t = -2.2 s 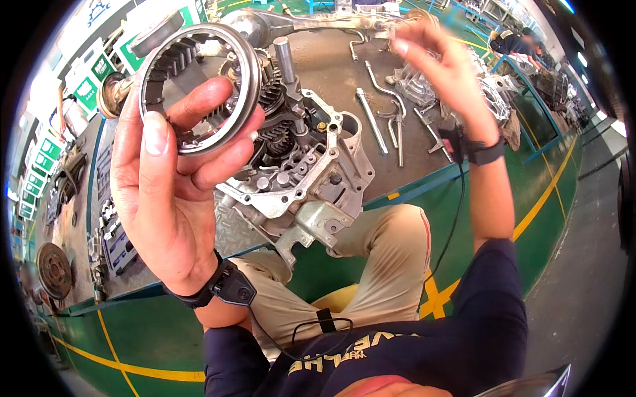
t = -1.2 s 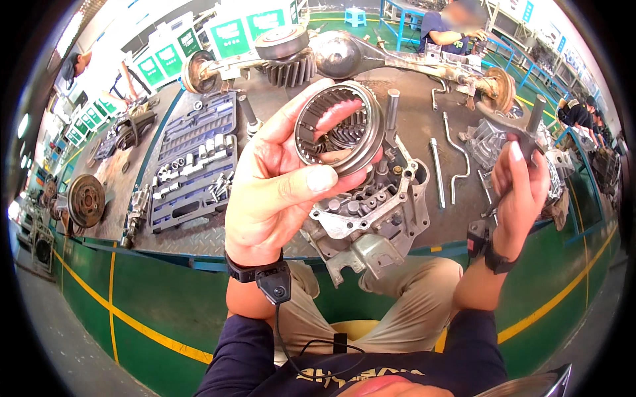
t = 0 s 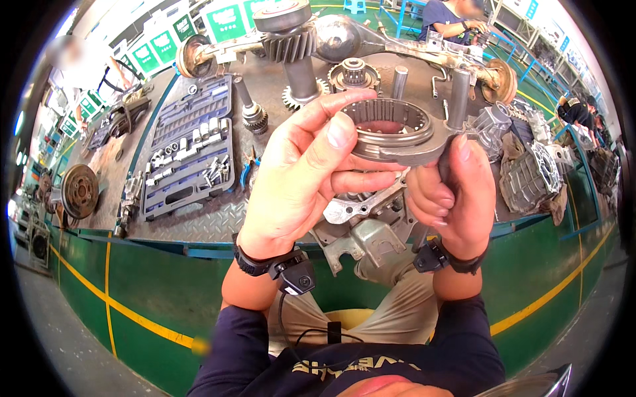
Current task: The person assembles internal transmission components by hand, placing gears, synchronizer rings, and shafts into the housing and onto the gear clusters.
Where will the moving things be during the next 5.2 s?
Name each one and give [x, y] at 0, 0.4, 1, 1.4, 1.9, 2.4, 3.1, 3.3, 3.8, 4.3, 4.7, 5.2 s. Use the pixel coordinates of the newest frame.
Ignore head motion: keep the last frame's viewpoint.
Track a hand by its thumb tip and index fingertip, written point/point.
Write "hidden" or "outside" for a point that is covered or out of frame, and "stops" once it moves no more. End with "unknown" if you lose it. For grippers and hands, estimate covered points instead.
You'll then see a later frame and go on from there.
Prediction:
toothed steel synchronizer sleeve ring: [386, 125] [384, 126] [353, 101] [349, 110] [367, 141] [385, 149] [363, 133] [361, 132] [322, 129] [409, 191] [445, 185] [423, 161]
steel shift fork with rod: [447, 137] [447, 140] [478, 172] [465, 192] [437, 186] [442, 187] [444, 199] [447, 183] [443, 184] [465, 222] [507, 217] [496, 170]
left hand: [337, 103]/[367, 95] [353, 115]/[364, 93] [346, 139]/[313, 62] [330, 150]/[360, 118] [344, 175]/[378, 146] [363, 188]/[390, 164] [300, 112]/[347, 90] [293, 110]/[345, 84] [254, 122]/[280, 65] [333, 178]/[380, 110] [430, 212]/[431, 146] [426, 210]/[405, 140]
right hand: [464, 135]/[427, 164] [463, 136]/[427, 167] [481, 195]/[456, 156] [442, 215]/[444, 187] [413, 213]/[418, 182] [425, 212]/[418, 176] [422, 224]/[425, 190] [439, 208]/[420, 173] [442, 209]/[420, 170] [449, 227]/[436, 178] [513, 223]/[498, 176] [501, 181]/[459, 146]

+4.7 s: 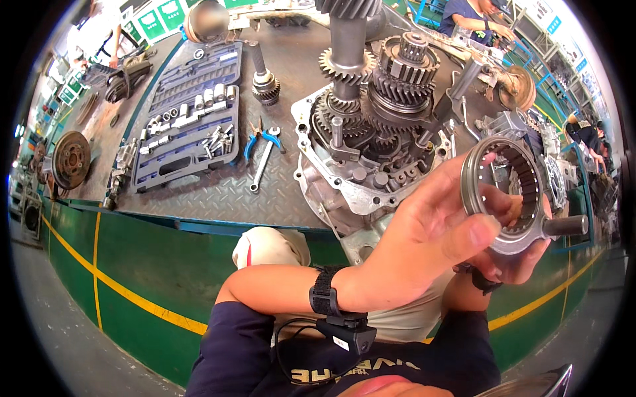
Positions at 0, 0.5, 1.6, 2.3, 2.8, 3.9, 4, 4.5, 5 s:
toothed steel synchronizer sleeve ring: [502, 195] [481, 164] [435, 1] [438, 34] [440, 28] [432, 23] [427, 24] [426, 46] [418, 47]
steel shift fork with rod: [539, 233] [530, 183] [501, 57] [483, 91] [468, 82] [438, 71] [436, 71] [438, 87] [444, 86]
left hand: [494, 224]/[483, 148] [482, 219]/[457, 135] outside [390, 12]/[402, 1] [396, 17]/[414, 12] [401, 30]/[413, 26] [404, 33]/[417, 26] [393, 53]/[414, 49] [398, 71]/[423, 50]
right hand: [544, 240]/[535, 190] [534, 195]/[495, 150] [495, 60]/[468, 50] [461, 109]/[472, 84] [448, 97]/[469, 85] [423, 98]/[457, 75] [424, 100]/[453, 76] [423, 115]/[453, 96] [479, 44]/outside

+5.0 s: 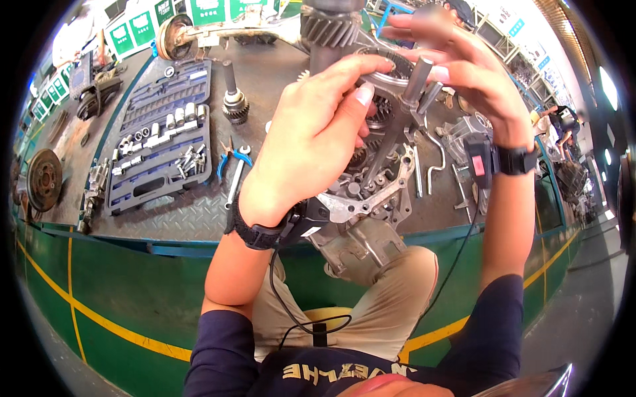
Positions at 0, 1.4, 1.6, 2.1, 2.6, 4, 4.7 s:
steel shift fork with rod: [405, 102] [388, 104] [388, 103] [386, 100] [385, 102] [392, 107] [405, 112]
left hand: [366, 92]/[387, 72] [376, 151]/[373, 140] [375, 151]/[370, 139] [375, 140]/[365, 132] [372, 141]/[364, 134] [376, 145]/[364, 139] [383, 153]/[371, 145]
right hand: [436, 64]/[392, 23] [415, 120]/[373, 42] [421, 116]/[372, 40] [409, 113]/[377, 34] [422, 131]/[393, 43] [425, 123]/[383, 52] [427, 101]/[380, 43]

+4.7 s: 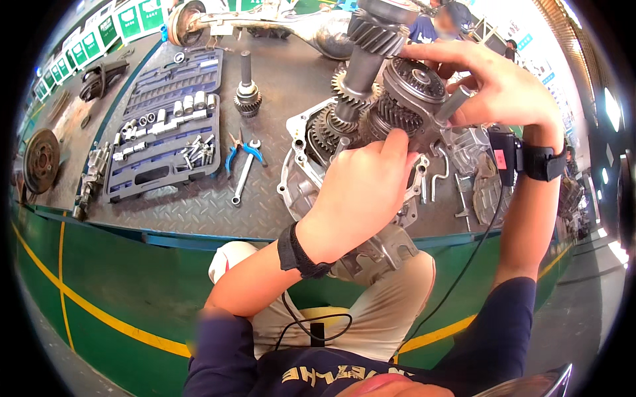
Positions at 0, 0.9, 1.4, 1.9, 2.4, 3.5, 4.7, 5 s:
toothed steel synchronizer sleeve ring: [414, 83] [444, 90] [449, 94] [444, 93] [443, 91] [458, 90] [424, 86] [421, 78]
steel shift fork with rod: [432, 124] [442, 125] [447, 127] [454, 131] [454, 127] [456, 134] [451, 136] [444, 128]
left hand: [407, 161]/[397, 152] [421, 169]/[401, 90] [418, 176]/[411, 135] [421, 173]/[416, 156] [420, 168]/[415, 157] [425, 171]/[417, 165] [425, 168]/[423, 144] [420, 157]/[422, 131]
right hand: [454, 117]/[415, 54] [483, 120]/[432, 51] [468, 103]/[445, 61] [455, 104]/[432, 58] [456, 104]/[435, 59] [476, 113]/[450, 43] [438, 102]/[412, 50] [433, 103]/[407, 51]

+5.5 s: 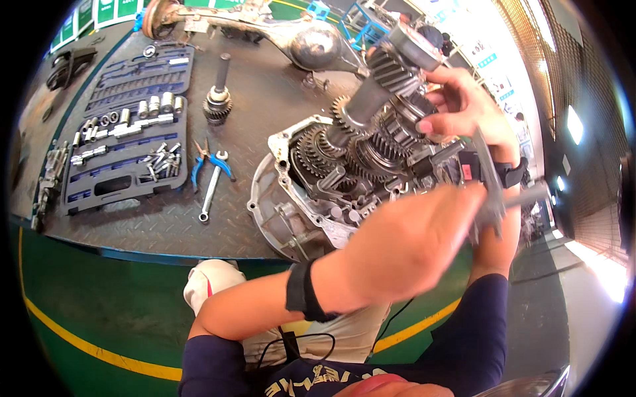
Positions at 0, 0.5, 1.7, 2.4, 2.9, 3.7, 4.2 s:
toothed steel synchronizer sleeve ring: [415, 113] [418, 120] [419, 115] [415, 117] [415, 118] [418, 113] [439, 108]
steel shift fork with rod: [491, 202] [511, 285] [507, 275] [505, 274] [504, 276] [502, 276] [495, 280]
left hand: [448, 227]/[474, 192] [469, 308]/[486, 285] [471, 300]/[474, 285] [470, 300]/[475, 282] [469, 299]/[473, 281] [467, 301]/[470, 285] [456, 304]/[478, 271]
right hand: [429, 127]/[413, 89] [424, 143]/[421, 98] [439, 146]/[414, 81] [417, 148]/[407, 95] [426, 153]/[405, 90] [418, 145]/[413, 91] [457, 130]/[423, 85]

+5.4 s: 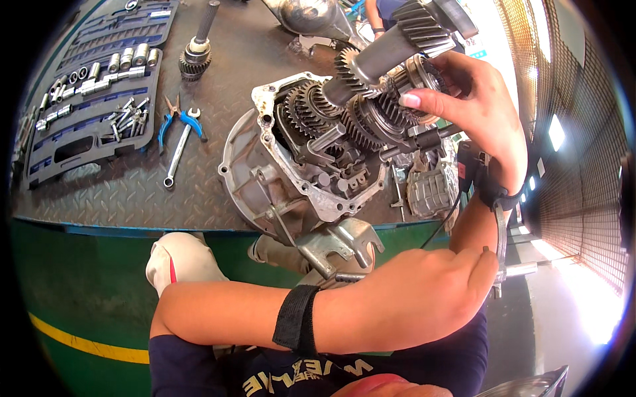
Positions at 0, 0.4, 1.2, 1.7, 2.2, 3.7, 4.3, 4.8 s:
toothed steel synchronizer sleeve ring: [427, 81] [429, 83] [425, 82] [425, 79] [424, 77] [414, 70] [481, 90] [428, 85]
steel shift fork with rod: [500, 266] [495, 265] [489, 262] [489, 262] [490, 262] [190, 107] [191, 110] [198, 112]
left hand: [463, 287]/[471, 271] [460, 285]/[467, 270] [453, 278]/[465, 263] [451, 281]/[464, 264] [454, 280]/[460, 268] [190, 118]/[184, 106] [193, 129]/[188, 114] [192, 128]/[189, 116]
right hand: [410, 106]/[425, 78] [426, 111]/[432, 64] [425, 108]/[418, 61] [427, 98]/[430, 64] [409, 86]/[427, 72] [403, 83]/[431, 61] [506, 111]/[485, 65] [434, 115]/[425, 55]

